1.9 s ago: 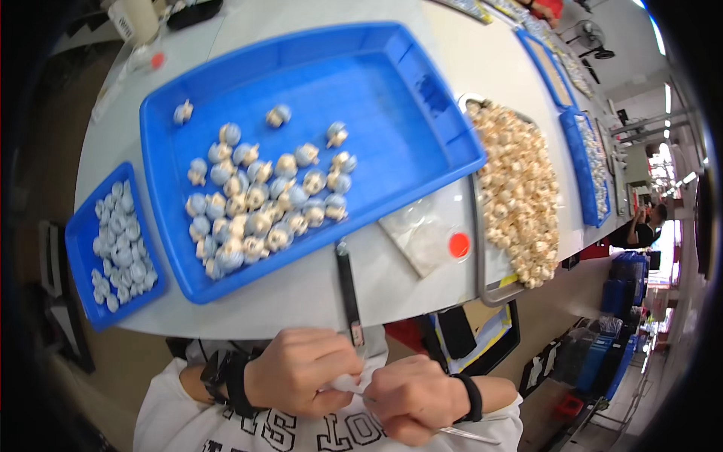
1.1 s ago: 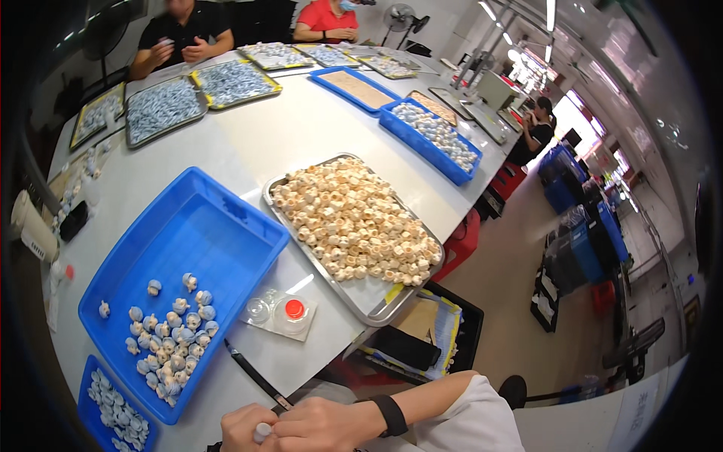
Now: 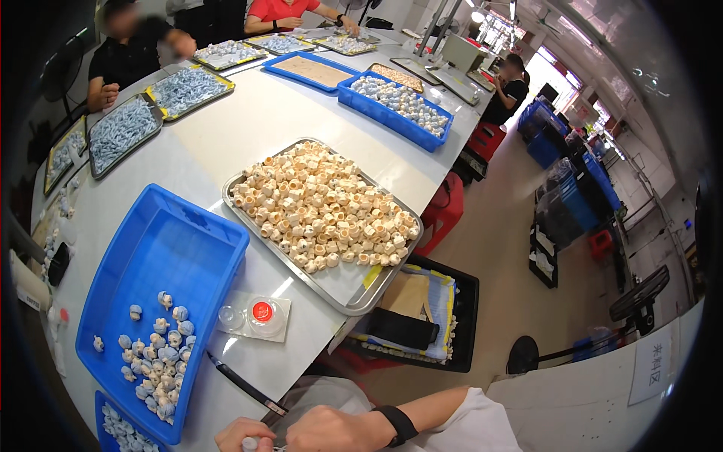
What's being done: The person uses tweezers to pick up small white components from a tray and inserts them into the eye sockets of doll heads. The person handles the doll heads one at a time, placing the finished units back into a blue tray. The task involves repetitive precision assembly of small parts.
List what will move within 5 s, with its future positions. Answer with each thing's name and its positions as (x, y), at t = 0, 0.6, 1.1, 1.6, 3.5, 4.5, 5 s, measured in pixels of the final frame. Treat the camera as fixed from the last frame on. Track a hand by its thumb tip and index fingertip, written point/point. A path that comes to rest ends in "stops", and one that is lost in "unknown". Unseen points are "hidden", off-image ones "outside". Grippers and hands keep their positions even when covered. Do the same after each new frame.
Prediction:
small translucent white glue bottle: (250, 444) (229, 431) (217, 434) (266, 441) outside stops
metal tweezers: hidden outside (304, 439) (315, 432) (317, 439) (309, 438) (300, 439)
left hand: (270, 441)/(269, 436) (249, 436)/(235, 412) (225, 445)/(222, 414) outside/(273, 422) outside/(278, 442) outside/(276, 446) outside/(277, 446)
right hand: outside outside (284, 447)/(268, 431) (305, 444)/(325, 415) outside/(308, 424) outside/(306, 428) outside/(298, 433)

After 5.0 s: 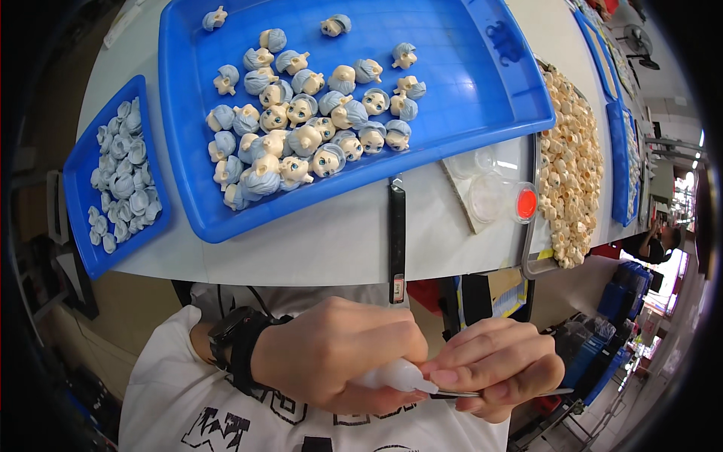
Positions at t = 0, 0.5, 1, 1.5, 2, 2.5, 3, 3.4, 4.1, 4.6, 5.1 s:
small translucent white glue bottle: (393, 376) (392, 373) (388, 378) (390, 366) (368, 382) (362, 383) (371, 388) (372, 380) (382, 371) (376, 344) (376, 337)
metal tweezers: (495, 393) (458, 404) (486, 401) (508, 393) (503, 396) (489, 374) (466, 372) (443, 382) (431, 382) (428, 361) (426, 354)
left hand: (411, 396)/(411, 366) (420, 397)/(410, 354) (413, 407)/(413, 353) (414, 391)/(399, 333) (414, 399)/(394, 341) (408, 396)/(391, 345) (415, 378)/(393, 352) (413, 373)/(397, 350) (413, 370)/(404, 334) (409, 346)/(387, 310) (406, 328)/(379, 307)
right hand: (450, 409)/(493, 383) (433, 408)/(489, 397) (450, 411)/(506, 384) (445, 402)/(492, 383) outside/(517, 409) (442, 378)/(511, 318) (468, 379)/(490, 364) (456, 373)/(439, 360) (449, 374)/(439, 358) (449, 365)/(437, 341) (468, 371)/(449, 338)

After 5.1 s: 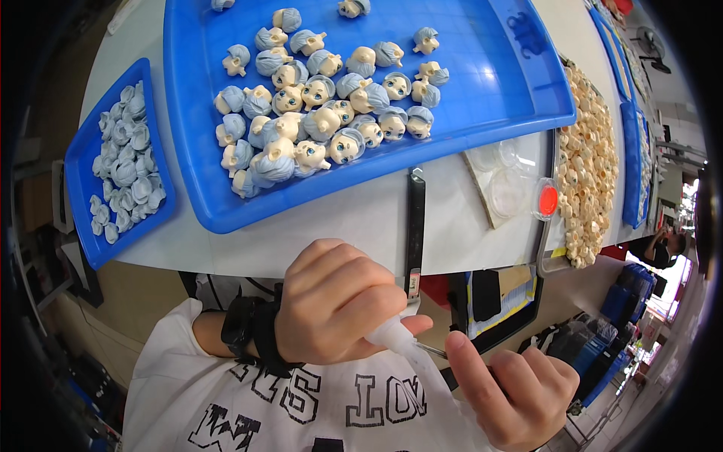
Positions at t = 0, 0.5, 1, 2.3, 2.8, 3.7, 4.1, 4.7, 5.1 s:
small translucent white glue bottle: (390, 333) (384, 332) (382, 332) (363, 334) (349, 356) (369, 311) (376, 302) (379, 302) (374, 295)
metal tweezers: (442, 353) (449, 361) (460, 371) (415, 369) (399, 386) (423, 351) (433, 339) (428, 341) (421, 331)
left hand: (421, 324)/(395, 303) (416, 319)/(387, 299) (415, 323)/(386, 302) (383, 309)/(365, 313) (402, 322)/(368, 323) (387, 296)/(376, 278) (396, 297)/(384, 274) (385, 292)/(377, 276) (375, 274)/(372, 270)
right hand: (482, 370)/(467, 337) (484, 376)/(473, 341) (498, 369)/(454, 347) (476, 402)/(433, 368) (455, 397)/(417, 384) (480, 377)/(447, 344) (493, 377)/(452, 329) (484, 380)/(449, 330) (464, 373)/(440, 328)

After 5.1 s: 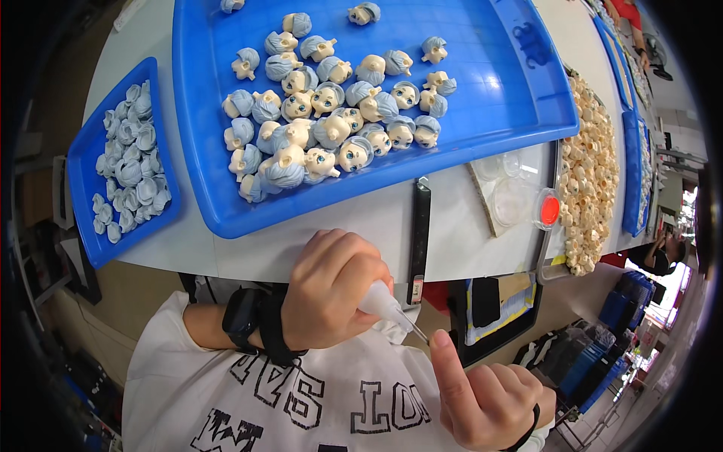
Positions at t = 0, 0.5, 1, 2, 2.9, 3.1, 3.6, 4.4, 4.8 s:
small translucent white glue bottle: (378, 302) (375, 306) (379, 313) (379, 309) (371, 315) (363, 314) (357, 313) (366, 324) (369, 308)
metal tweezers: (425, 338) (415, 344) (422, 353) (417, 346) (426, 356) (425, 357) (415, 353) (419, 354) (413, 343)
left hand: (379, 280)/(378, 278) (380, 285)/(376, 282) (384, 298)/(381, 285) (383, 284)/(379, 284) (380, 284)/(375, 285) (385, 290)/(371, 287) (390, 293)/(368, 288) (388, 292)/(374, 293) (382, 278)/(375, 278)
right hand: (465, 379)/(444, 335) (450, 373)/(429, 338) (453, 378)/(440, 343) (446, 373)/(433, 339) (461, 379)/(440, 340) (459, 378)/(437, 338) (455, 381)/(429, 342) (476, 379)/(433, 339) (456, 377)/(429, 333)

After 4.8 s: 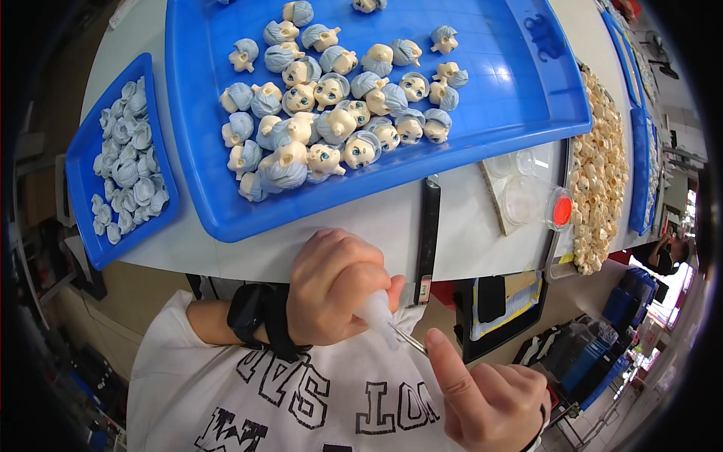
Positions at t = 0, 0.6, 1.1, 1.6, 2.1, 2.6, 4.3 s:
small translucent white glue bottle: (375, 310) (377, 306) (363, 325) (363, 342) (370, 322) (379, 327) (383, 343)
metal tweezers: (420, 347) (413, 348) (435, 349) (442, 374) (434, 353) (426, 354) (428, 368)
left hand: (389, 278)/(383, 280) (407, 288)/(384, 277) (382, 322)/(373, 317) (377, 355)/(371, 348) (388, 329)/(372, 322) (388, 313)/(374, 318) (385, 325)/(374, 326)
right hand: (463, 381)/(437, 338) (448, 372)/(430, 332) (465, 375)/(450, 339) (470, 394)/(457, 361) (467, 382)/(450, 342) (487, 386)/(439, 360) (486, 395)/(437, 370)

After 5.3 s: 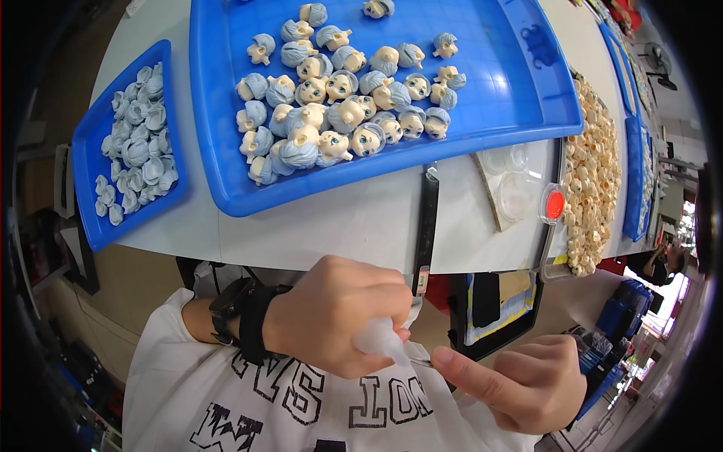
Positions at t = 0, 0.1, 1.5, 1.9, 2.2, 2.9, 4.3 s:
small translucent white glue bottle: (377, 338) (376, 330) (376, 362) (376, 356) (375, 352) (374, 339) (381, 350)
metal tweezers: (427, 363) (426, 356) (436, 376) (439, 375) (439, 375) (432, 359) (426, 368)
left hand: (398, 335)/(382, 333) (402, 329)/(383, 327) (396, 360)/(378, 354) (400, 359)/(378, 349) (397, 355)/(376, 349) (393, 342)/(372, 335) (377, 351)/(377, 338)
right hand: (483, 388)/(444, 357) (476, 389)/(444, 351) (479, 374)/(436, 366) (491, 363)/(444, 359) (486, 377)/(444, 362) (487, 385)/(441, 346) (490, 393)/(437, 358)

